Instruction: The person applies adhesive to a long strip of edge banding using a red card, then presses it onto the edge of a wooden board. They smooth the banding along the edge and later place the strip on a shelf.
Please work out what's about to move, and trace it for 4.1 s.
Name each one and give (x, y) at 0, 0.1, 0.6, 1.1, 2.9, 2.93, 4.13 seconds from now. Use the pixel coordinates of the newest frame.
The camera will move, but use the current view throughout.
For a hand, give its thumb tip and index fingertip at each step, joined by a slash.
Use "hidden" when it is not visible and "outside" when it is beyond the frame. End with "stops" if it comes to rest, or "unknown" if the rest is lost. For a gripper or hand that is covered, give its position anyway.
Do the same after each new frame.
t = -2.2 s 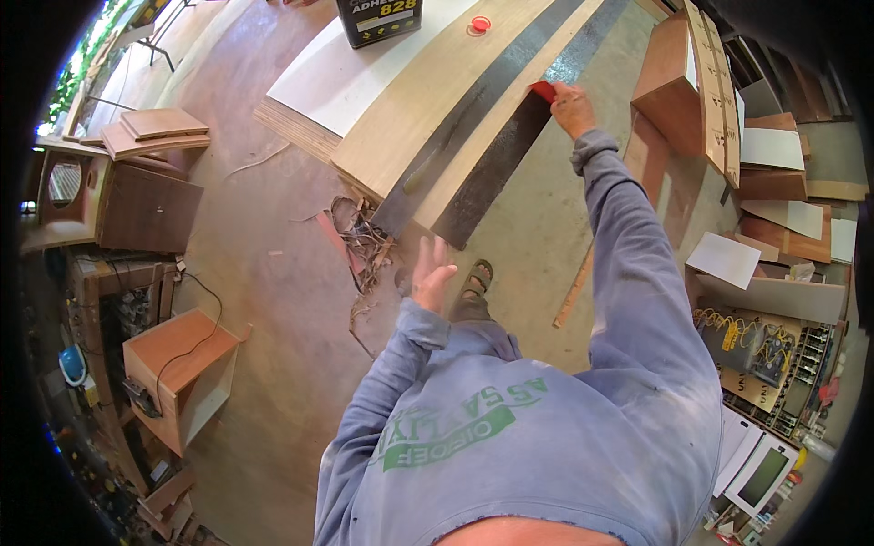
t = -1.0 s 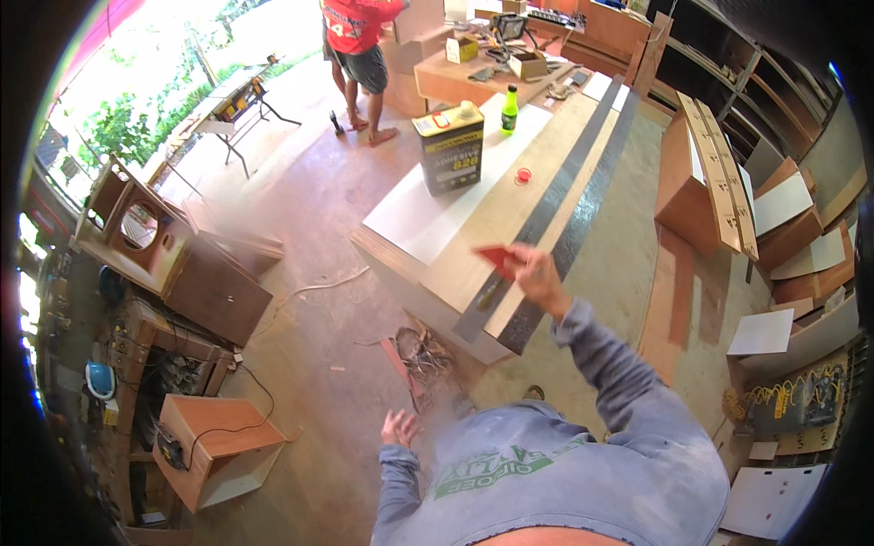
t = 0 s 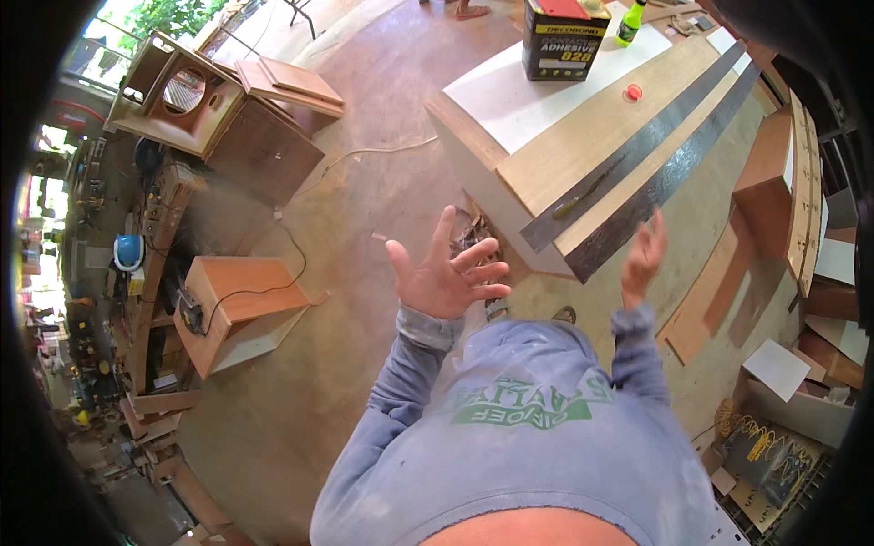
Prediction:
wider dark edge banding strip: (687, 157) (687, 157) (687, 157) (687, 157) (687, 157) (687, 157) (748, 88)
left hand: (388, 247)/(451, 212) (401, 219)/(473, 185) (475, 152)/(457, 125) (467, 166)/(449, 134) (541, 284)/(535, 286) (540, 283)/(548, 275) (654, 184)/(631, 188)
right hand: (643, 228)/(657, 210) (668, 285)/(675, 278) (591, 449)/(588, 455) (591, 457)/(594, 461) (735, 110)/(719, 111) (736, 110)/(721, 110) (750, 75)/(738, 71)

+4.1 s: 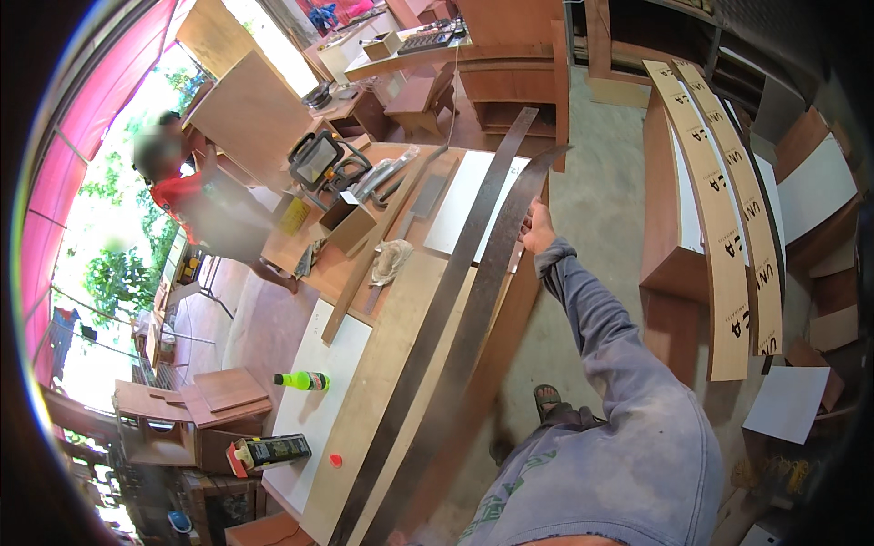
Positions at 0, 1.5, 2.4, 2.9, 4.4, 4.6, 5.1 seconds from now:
wider dark edge banding strip: (467, 334) (581, 365) (805, 448) hidden hidden hidden hidden
left hand: (384, 520)/(397, 502) (420, 460)/(437, 443) (673, 397)/(686, 371) (841, 320)/(840, 304) unknown
right hand: (535, 196)/(519, 204) (721, 253)/(680, 234) unknown

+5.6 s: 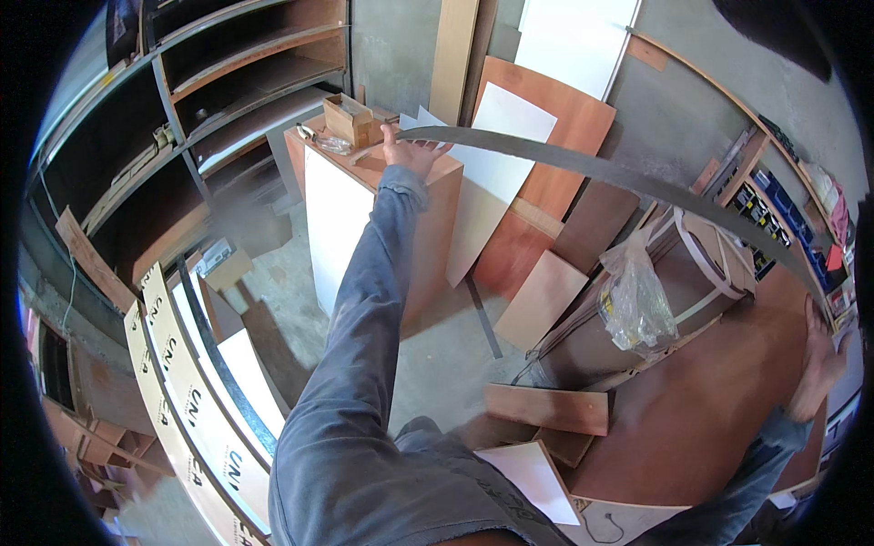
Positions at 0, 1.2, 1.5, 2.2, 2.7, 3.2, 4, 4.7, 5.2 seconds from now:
wider dark edge banding strip: (642, 184) (603, 308) (657, 339) (709, 198) (759, 297) (812, 338) (783, 334) (803, 290) (800, 285)
left hand: (378, 126)/(420, 126) (392, 228)/(427, 229) (396, 223)/(429, 223) (399, 152)/(445, 151) (508, 163)/(568, 174) (541, 237)/(585, 254) (546, 241)/(590, 262) (659, 122)/(679, 153) (693, 153)/(704, 174)
right hand: (849, 320)/(833, 298) (799, 390)/(775, 368) (799, 382)/(773, 353) unknown

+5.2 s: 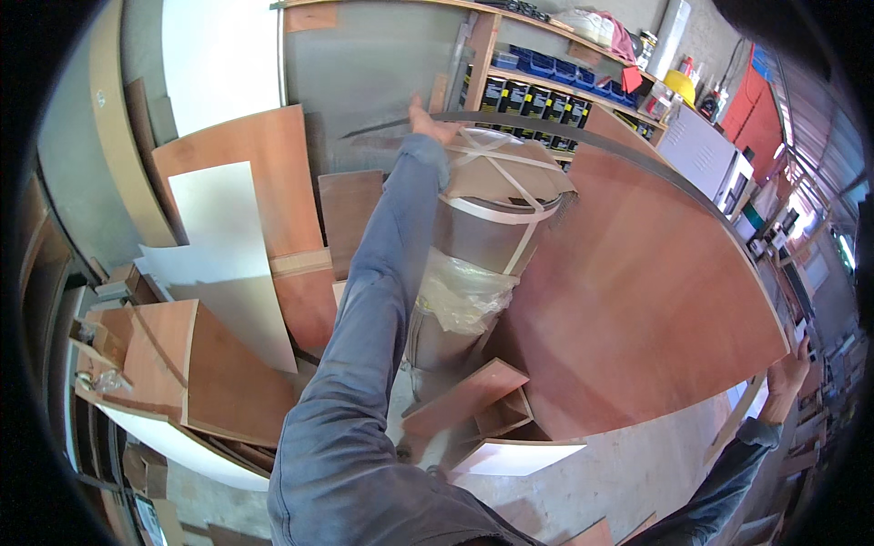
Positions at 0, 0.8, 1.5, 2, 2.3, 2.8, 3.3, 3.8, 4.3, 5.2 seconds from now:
wider dark edge banding strip: (635, 157) (641, 157) (626, 144) (639, 155) (654, 159) (655, 190) (655, 190) (655, 190) (655, 190) hidden
left hand: (410, 91)/(436, 101) (418, 118)/(439, 120) (419, 85)/(448, 85) (456, 127)/(407, 112) (419, 117)/(416, 130) (385, 127)/(413, 142) (587, 496)/(631, 439) (629, 525)/(630, 508) outside outside
right hand: (807, 332)/(787, 320) (774, 339)/(765, 322) (821, 276)/(788, 277) (820, 248)/(783, 252) (808, 251)/(774, 246) (773, 345)/(740, 303) (649, 480)/(629, 426) outside outside outside

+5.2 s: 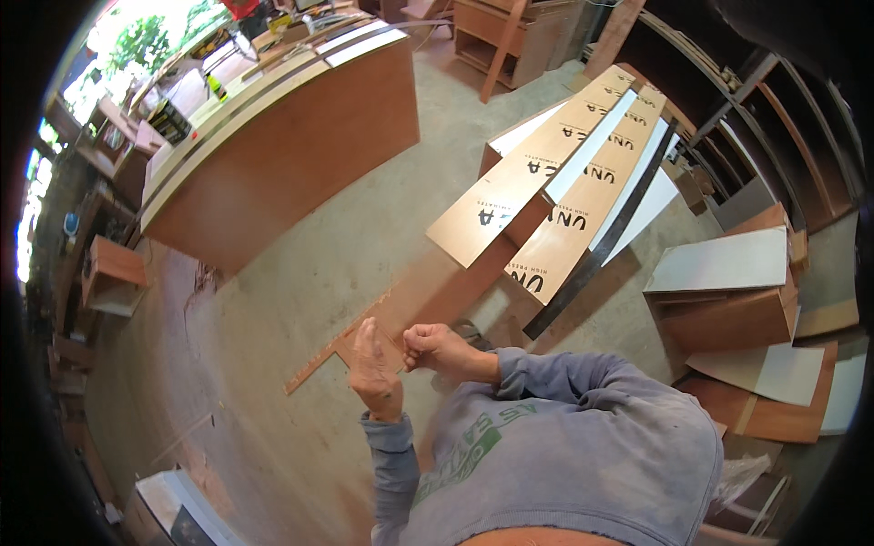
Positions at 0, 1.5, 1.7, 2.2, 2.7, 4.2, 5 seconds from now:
red plastic spreader card: hidden hidden (154, 114) (154, 114) (154, 114) (149, 94) (198, 210)
narrower dark edge banding strip: (246, 93) (246, 93) (246, 93) (246, 93) (246, 93) (173, 160) (198, 141)
left hand: (381, 346)/(374, 331) (289, 358)/(287, 359) (258, 345)/(258, 346) (209, 261)/(212, 265) (240, 282)/(245, 292) (158, 231)/(157, 231) (154, 239)/(154, 237)
right hand: (406, 330)/(405, 346) (116, 206)/(114, 210) (135, 244)/(139, 237) (222, 203)/(228, 204) (245, 120)/(249, 123) (141, 94)/(144, 90) (202, 206)/(205, 205)

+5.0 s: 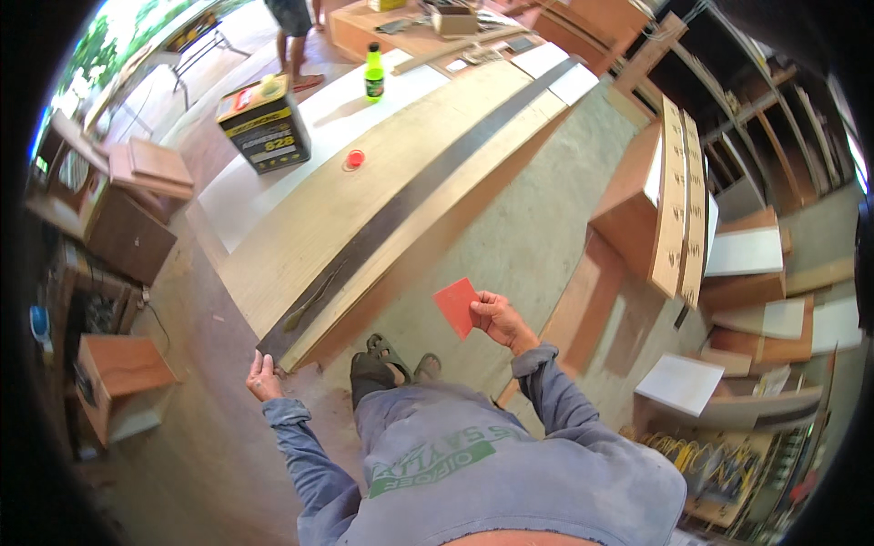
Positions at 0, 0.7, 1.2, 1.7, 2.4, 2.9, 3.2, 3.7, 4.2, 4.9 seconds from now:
red plastic spreader card: (457, 306) (428, 311) (437, 321) (446, 297) (348, 313) (353, 304) (355, 303) (393, 292) (351, 308) (342, 337)
narrower dark edge banding strip: (427, 180) (395, 209) (406, 212) (420, 218) (400, 233) stops
left hand: (267, 357)/(258, 350) (258, 359)/(250, 351) (270, 356)/(263, 347) (285, 365)/(273, 360) (308, 363)/(291, 349) (307, 364)/(294, 351) (308, 365)/(294, 352) (309, 364)/(295, 350) (307, 373)/(294, 350) (306, 370)/(283, 348)
right hand: (473, 300)/(466, 295) (439, 317)/(437, 305) (446, 326)/(445, 317) (456, 303)/(456, 295) (374, 308)/(353, 309) (380, 297)/(357, 297) (382, 297)/(359, 297) (411, 279)/(390, 279) (378, 320)/(359, 311) (367, 335)/(346, 332)

